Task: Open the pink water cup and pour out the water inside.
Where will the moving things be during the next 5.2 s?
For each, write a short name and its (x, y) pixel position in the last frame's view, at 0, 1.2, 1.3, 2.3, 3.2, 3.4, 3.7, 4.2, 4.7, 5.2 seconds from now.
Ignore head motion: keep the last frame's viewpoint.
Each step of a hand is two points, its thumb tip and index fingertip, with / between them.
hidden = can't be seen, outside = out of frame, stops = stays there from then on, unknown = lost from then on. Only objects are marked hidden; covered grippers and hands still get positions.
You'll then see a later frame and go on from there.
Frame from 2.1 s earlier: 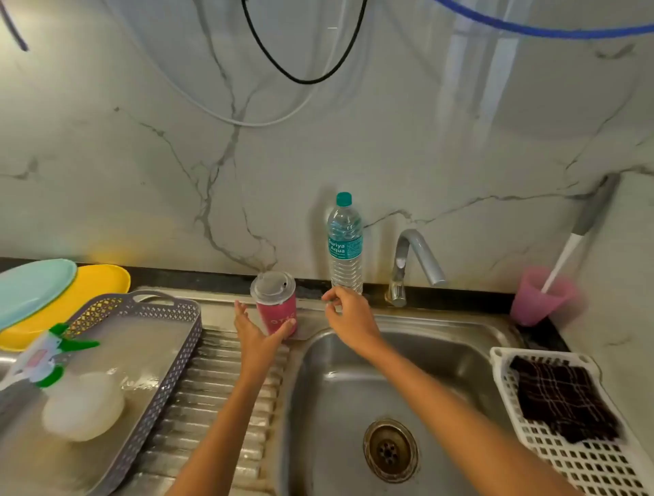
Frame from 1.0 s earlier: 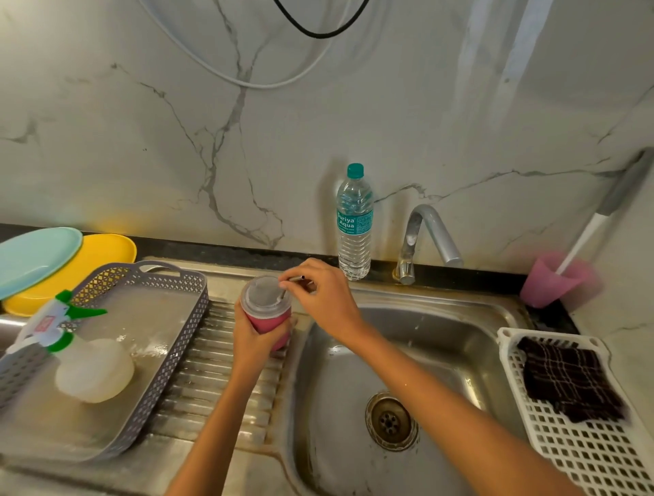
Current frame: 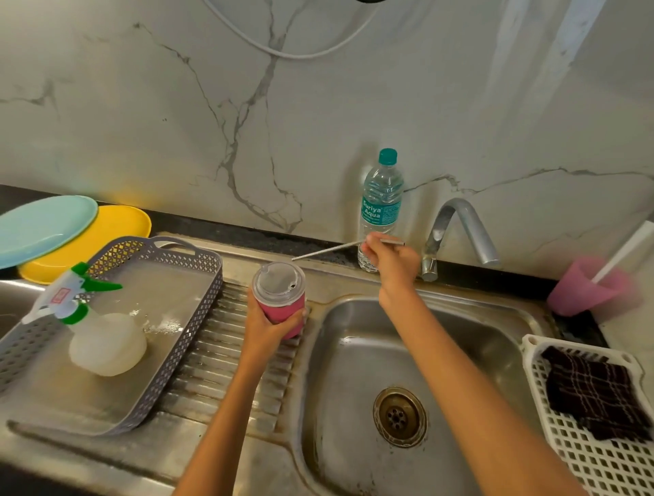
pink steel tumbler: (283, 310) (288, 312) (304, 317) (374, 372) (373, 382) (368, 368) (365, 364) (367, 375) (293, 361) (270, 352)
clear plastic lid: (279, 282) (286, 285) (304, 293) (387, 333) (385, 341) (382, 335) (376, 323) (388, 322) (327, 307) (287, 303)
bent metal straw: (347, 245) (309, 279) stops
left hand: (310, 317)/(269, 273) (314, 319)/(276, 275) (330, 330)/(296, 284) (396, 390)/(380, 315) (385, 403)/(384, 335) (392, 387)/(377, 319) (392, 377)/(371, 308) (387, 397)/(369, 324) (318, 385)/(289, 326) (296, 374)/(266, 320)
right hand: (367, 240)/(372, 238) (326, 258)/(326, 266) (321, 270)/(324, 264) (364, 353)/(365, 307) (371, 368)/(353, 317) (362, 364)/(355, 301) (354, 338)/(370, 290) (371, 329)/(363, 292) (313, 327)/(323, 292) (278, 322)/(285, 285)

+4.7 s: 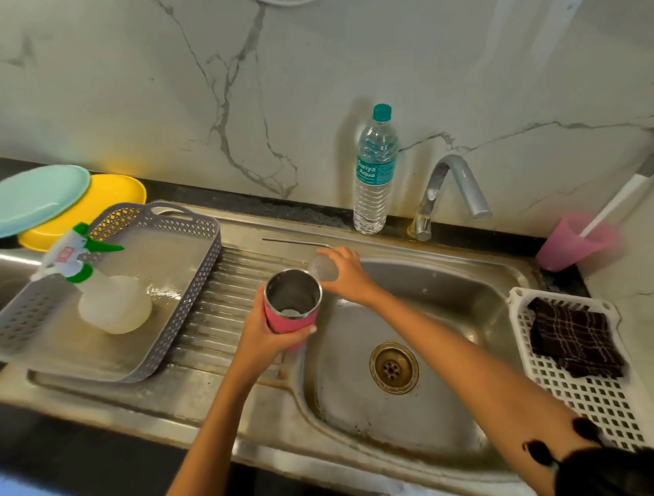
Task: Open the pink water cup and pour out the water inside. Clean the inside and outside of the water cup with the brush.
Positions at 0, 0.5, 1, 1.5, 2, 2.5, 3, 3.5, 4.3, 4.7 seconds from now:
pink steel tumbler: (292, 312) (270, 305) (326, 316) (420, 323) (439, 303) (449, 294) (440, 300) (450, 302) (485, 266) (477, 275)
clear plastic lid: (324, 267) (285, 265) (292, 268) stops
grey and white bottle brush: (624, 193) (624, 193) (624, 193) (624, 193) (624, 193) (624, 193) (624, 193) (624, 193) (637, 192) outside
left hand: (316, 332)/(287, 281) (296, 323)/(265, 276) (352, 336)/(321, 285) (429, 355)/(402, 298) (367, 329)/(350, 303) (373, 330)/(358, 306) (395, 336)/(377, 311) (477, 328)/(453, 266) (507, 286)/(487, 232) (498, 300)/(481, 241)
right hand: (311, 285)/(320, 253) (277, 283)/(283, 248) (336, 352)/(339, 298) (405, 357)/(426, 300) (446, 330)/(441, 277) (444, 316)/(438, 268) (437, 322)/(441, 271) (442, 341)/(457, 279) (626, 219)/(616, 223) outside

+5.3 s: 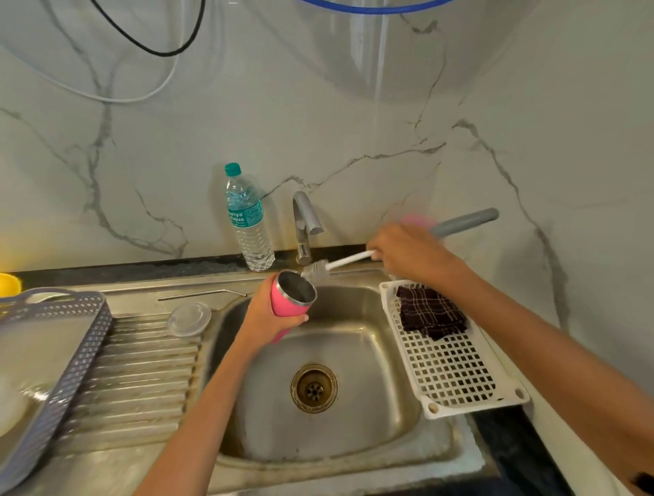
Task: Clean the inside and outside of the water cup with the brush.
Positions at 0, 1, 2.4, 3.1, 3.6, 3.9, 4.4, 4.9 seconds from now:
pink steel tumbler: (289, 302) (286, 305) (272, 314) (270, 318) (275, 307) (275, 316) stops
grey and white bottle brush: (393, 248) (366, 289) (352, 301) (357, 304) (351, 309) (350, 307) (357, 320) (367, 305)
left hand: (308, 319)/(289, 276) (303, 333)/(292, 280) (283, 342)/(285, 287) (282, 346)/(283, 292) (289, 334)/(291, 280) (288, 344)/(292, 289) stops
right hand: (375, 253)/(375, 256) (341, 293)/(349, 295) (325, 299)/(342, 314) (324, 302)/(340, 316) (318, 307)/(337, 319) (319, 306)/(333, 317) (320, 319)/(336, 329) (332, 304)/(347, 315)

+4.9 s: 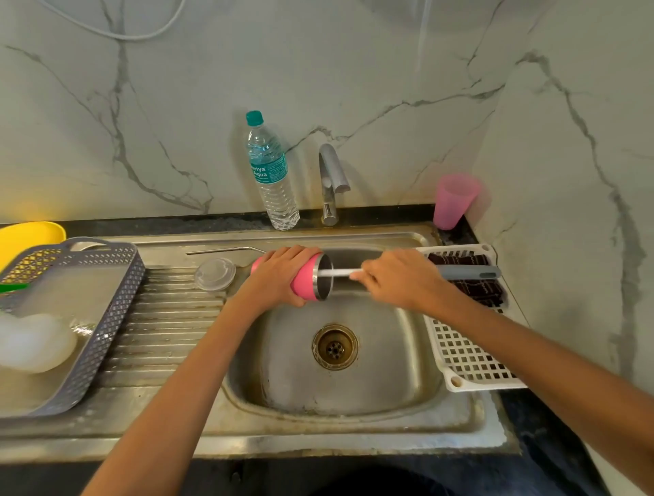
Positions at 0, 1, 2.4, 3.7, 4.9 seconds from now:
pink steel tumbler: (294, 274) (282, 266) (291, 269) (291, 277) (297, 282)
grey and white bottle brush: (393, 272) (390, 289) (387, 280) (381, 287) (380, 304)
left hand: (308, 304)/(318, 250) (299, 296)/(304, 241) (310, 298)/(316, 244) (304, 308)/(314, 253) (308, 311)/(317, 255)
right hand: (355, 268)/(371, 281) (350, 279)/(371, 293) (349, 273)/(370, 288) (339, 280)/(364, 293) (335, 292)/(360, 306)

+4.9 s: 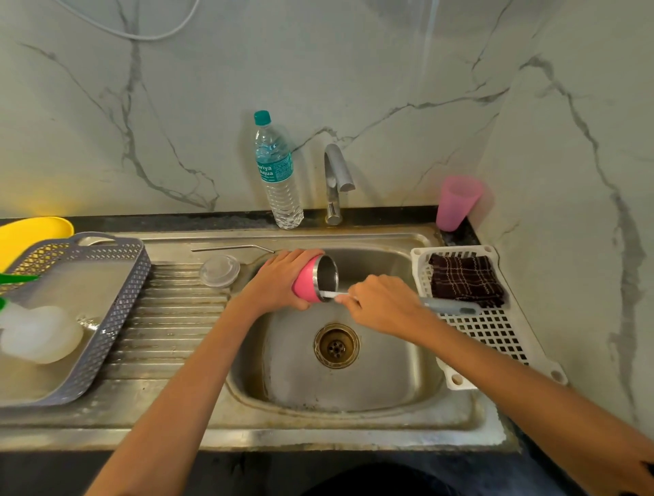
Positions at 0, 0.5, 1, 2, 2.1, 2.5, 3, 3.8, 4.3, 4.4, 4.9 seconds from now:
pink steel tumbler: (301, 278) (293, 282) (289, 280) (282, 278) (282, 280) (285, 273) (297, 282) (286, 273) (285, 277) (285, 275) (294, 274)
grey and white bottle brush: (383, 301) (392, 298) (399, 287) (379, 285) (381, 269) (384, 269) (386, 289) (389, 271) (391, 265) (393, 257) (382, 268)
left hand: (312, 307)/(321, 253) (307, 311)/(318, 259) (299, 308)/(313, 256) (295, 309)/(305, 254) (294, 310)/(308, 257) (298, 303)/(308, 249) (311, 311)/(320, 258) (299, 302)/(308, 247) (296, 307)/(304, 252) (299, 304)/(304, 249) (306, 304)/(315, 250)
right hand: (339, 289)/(363, 303) (350, 289)/(373, 307) (360, 276)/(381, 295) (336, 278)/(361, 291) (345, 265)/(368, 279) (346, 263)/(370, 279) (345, 281)/(368, 295) (343, 265)/(367, 278) (342, 259)/(370, 272) (340, 255)/(370, 267) (331, 265)/(363, 279)

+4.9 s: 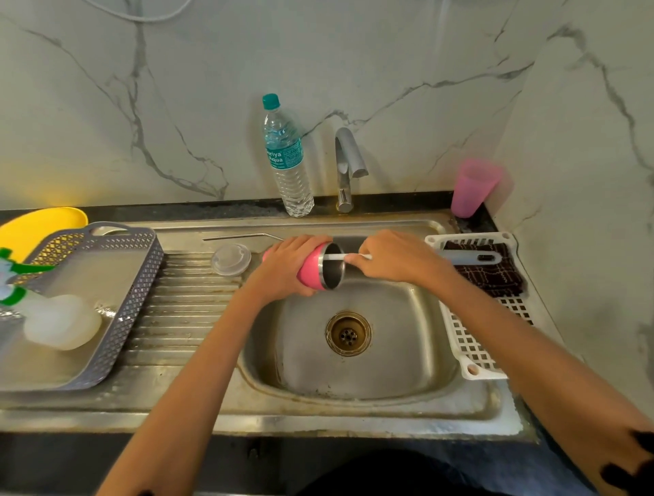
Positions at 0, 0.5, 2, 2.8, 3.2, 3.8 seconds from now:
pink steel tumbler: (306, 263) (298, 260) (286, 266) (299, 268) (314, 274) (304, 273)
grey and white bottle brush: (396, 257) (403, 257) (403, 278) (409, 258) (389, 261) (409, 261)
left hand: (318, 293)/(327, 238) (310, 289)/(314, 234) (300, 294)/(308, 240) (313, 297)/(318, 242) (323, 301)/(328, 246) (315, 301)/(319, 246)
right hand: (344, 254)/(376, 268) (350, 256)/(384, 270) (353, 273)/(384, 287) (358, 254)/(384, 265) (341, 256)/(369, 267) (355, 257)/(390, 272)

